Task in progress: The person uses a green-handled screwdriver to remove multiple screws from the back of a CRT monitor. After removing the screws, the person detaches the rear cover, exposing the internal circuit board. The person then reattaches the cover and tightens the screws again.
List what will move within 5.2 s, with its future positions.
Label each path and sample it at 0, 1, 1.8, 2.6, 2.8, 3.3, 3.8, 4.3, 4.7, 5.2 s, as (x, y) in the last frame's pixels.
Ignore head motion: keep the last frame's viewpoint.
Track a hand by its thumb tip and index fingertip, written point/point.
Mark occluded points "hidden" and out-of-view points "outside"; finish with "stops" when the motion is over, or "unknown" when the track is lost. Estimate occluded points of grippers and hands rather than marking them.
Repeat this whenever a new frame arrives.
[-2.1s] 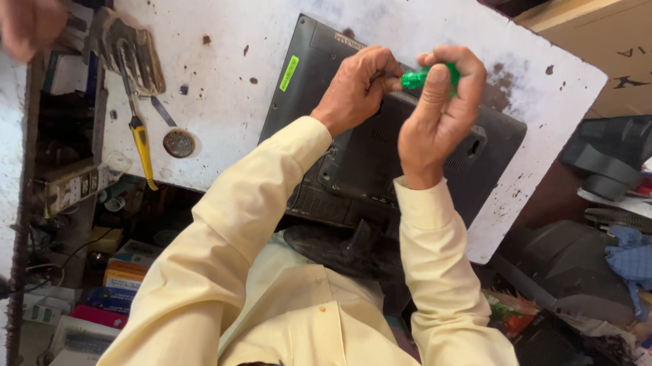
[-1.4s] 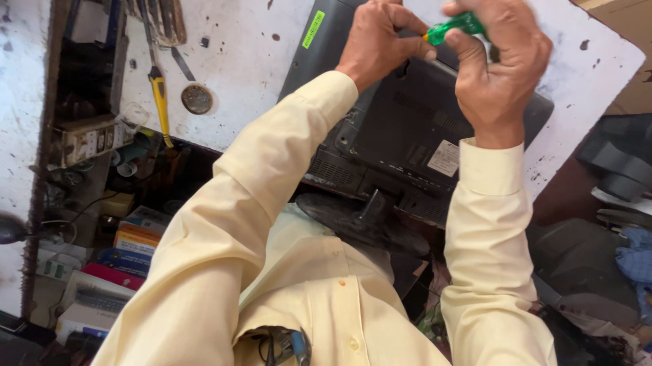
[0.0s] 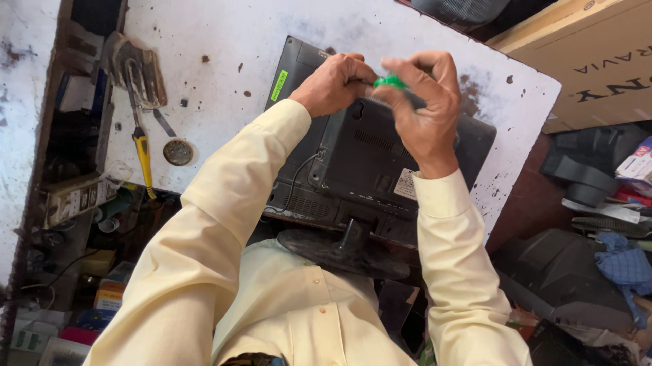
green-handled screwdriver: (385, 82) (400, 89) (399, 84) (475, 193) (416, 180) (269, 120) (257, 139) stops
left hand: (372, 93)/(379, 87) (367, 113)/(365, 87) (372, 100)/(363, 88) (231, 135)/(234, 123) (219, 140)/(224, 131) (210, 134)/(219, 117) (297, 215)/(292, 177) (312, 197)/(317, 162) (309, 185)/(301, 144) (308, 178)/(308, 156)
right hand: (379, 92)/(388, 58) (373, 87)/(388, 65) (377, 81)/(392, 70) (453, 173)/(473, 171) (391, 161)/(406, 157) (259, 133)/(273, 129) (274, 164)/(264, 152) (433, 216)/(432, 205) (405, 201)/(440, 177) (397, 208)/(440, 177)

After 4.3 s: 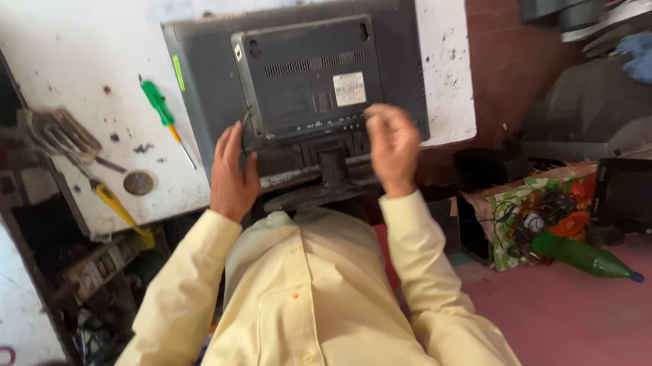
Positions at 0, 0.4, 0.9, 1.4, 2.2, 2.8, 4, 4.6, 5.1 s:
left hand: (256, 154)/(240, 118) (262, 148)/(231, 114) (256, 142)/(245, 122) (272, 143)/(256, 109) (272, 151)/(250, 113) (270, 156)/(241, 112) (287, 151)/(235, 97) (250, 188)/(228, 154) (253, 187)/(229, 148)
right hand: (372, 116)/(369, 107) (359, 123)/(381, 83) (358, 134)/(382, 84) (357, 126)/(386, 88) (400, 69)/(392, 57) (356, 46)/(363, 25) (386, 151)/(393, 126) (395, 161)/(394, 131) (388, 167)/(397, 127)

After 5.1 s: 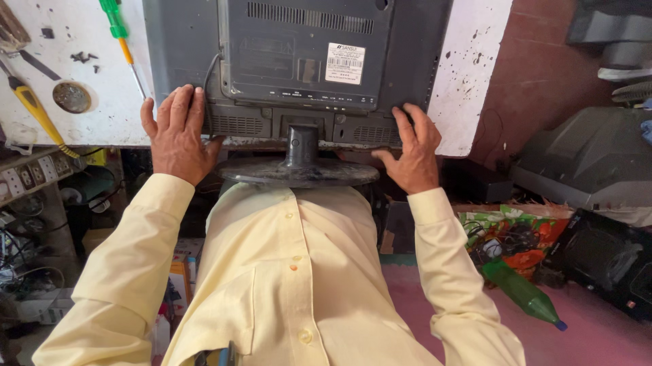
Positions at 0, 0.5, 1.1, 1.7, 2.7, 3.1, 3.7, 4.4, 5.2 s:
green-handled screwdriver: (121, 37) (121, 37) (114, 41) (305, 128) (294, 126) (272, 134) (268, 130) (262, 124) (288, 128)
left hand: (221, 144)/(197, 91) (171, 141)/(164, 170) (159, 78)/(148, 86) (281, 144)/(274, 126) (281, 139)/(281, 113) (300, 126)/(302, 109) (295, 123)/(293, 119) (285, 112)/(303, 94) (293, 132)/(287, 114)
right hand: (376, 155)/(397, 112) (435, 112)/(443, 105) (316, 99)/(323, 94) (330, 115)/(353, 86) (313, 127)/(330, 117) (290, 132)/(305, 119) (273, 113)/(287, 133) (281, 135)/(288, 97) (304, 126)/(307, 104)

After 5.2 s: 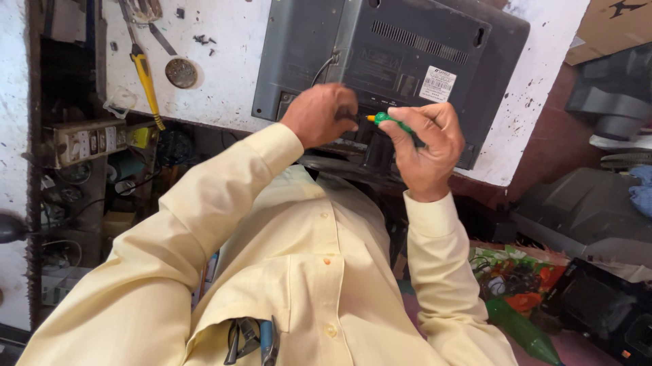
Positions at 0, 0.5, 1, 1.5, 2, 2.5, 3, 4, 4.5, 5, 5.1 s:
green-handled screwdriver: (387, 120) (380, 123) (378, 118) (373, 107) (374, 108) (414, 103) (303, 79) (228, 77) (197, 68) (221, 90) (226, 90)
left hand: (355, 129)/(354, 112) (354, 123)/(352, 116) (354, 116)/(348, 111) (351, 114)/(343, 112) (347, 116)/(341, 111) (308, 99)/(303, 99) (243, 110)/(241, 103) (262, 82)/(263, 71) (257, 79)/(252, 78) (267, 92)/(261, 87) (269, 94)/(260, 90)
right hand: (384, 124)/(396, 104) (386, 134)/(379, 108) (371, 120)/(371, 97) (358, 109)/(362, 86) (351, 107)/(362, 96) (391, 98)/(411, 89) (283, 82)/(291, 68) (227, 81)/(232, 58) (177, 73)/(192, 57) (219, 100)/(212, 60) (225, 89)/(230, 54)

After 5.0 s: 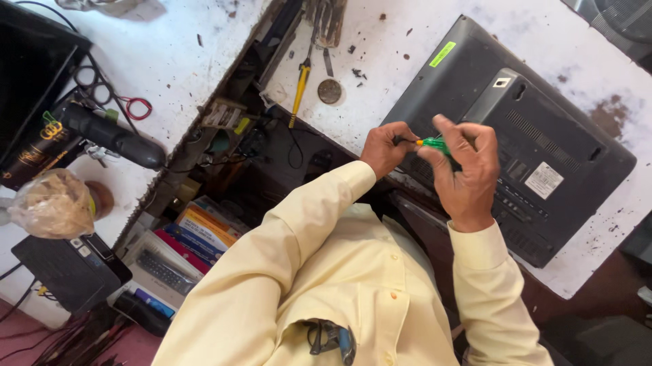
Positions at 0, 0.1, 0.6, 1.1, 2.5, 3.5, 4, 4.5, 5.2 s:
green-handled screwdriver: (430, 143) (434, 144) (436, 144) (428, 146) (453, 142) (457, 155) (590, 237) (605, 295) (583, 279)
small dark screw: hidden hidden hidden hidden hidden hidden hidden (361, 86) (421, 133)
left hand: (416, 145)/(414, 140) (417, 147)/(412, 142) (421, 147)/(412, 134) (264, 103)/(260, 105) (390, 144)/(410, 131) (417, 148)/(414, 141) (350, 112)/(356, 95) (326, 103)/(332, 102) (470, 163)/(483, 153)
right hand: (421, 149)/(439, 121) (431, 143)/(455, 123) (442, 146)/(450, 123) (438, 148)/(439, 130) (454, 151)/(470, 120) (439, 148)/(451, 135) (571, 217)/(596, 219) (598, 282)/(611, 284) (569, 259)/(581, 264)

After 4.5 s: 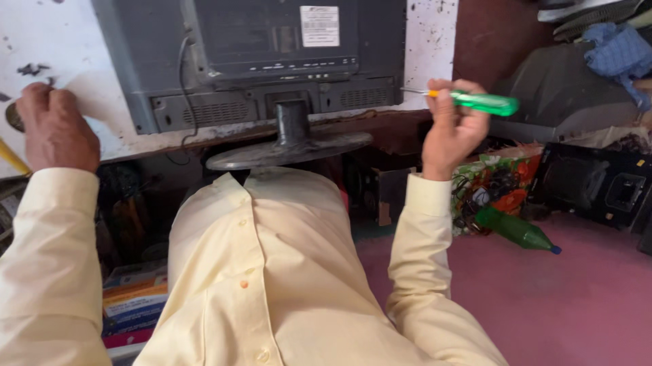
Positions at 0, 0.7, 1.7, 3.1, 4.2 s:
green-handled screwdriver: (458, 98) (434, 96) (438, 75) hidden (426, 89)
small dark screw: (51, 81) (73, 115) stops
left hand: (68, 121)/(73, 115) (224, 76)/(221, 56) (447, 88)/(430, 75) (468, 108)/(424, 95) (378, 76)/(368, 67)
right hand: (446, 89)/(458, 82) (411, 87)/(424, 83) (408, 80)/(440, 62) (406, 94)/(427, 90) (400, 84)/(423, 64)

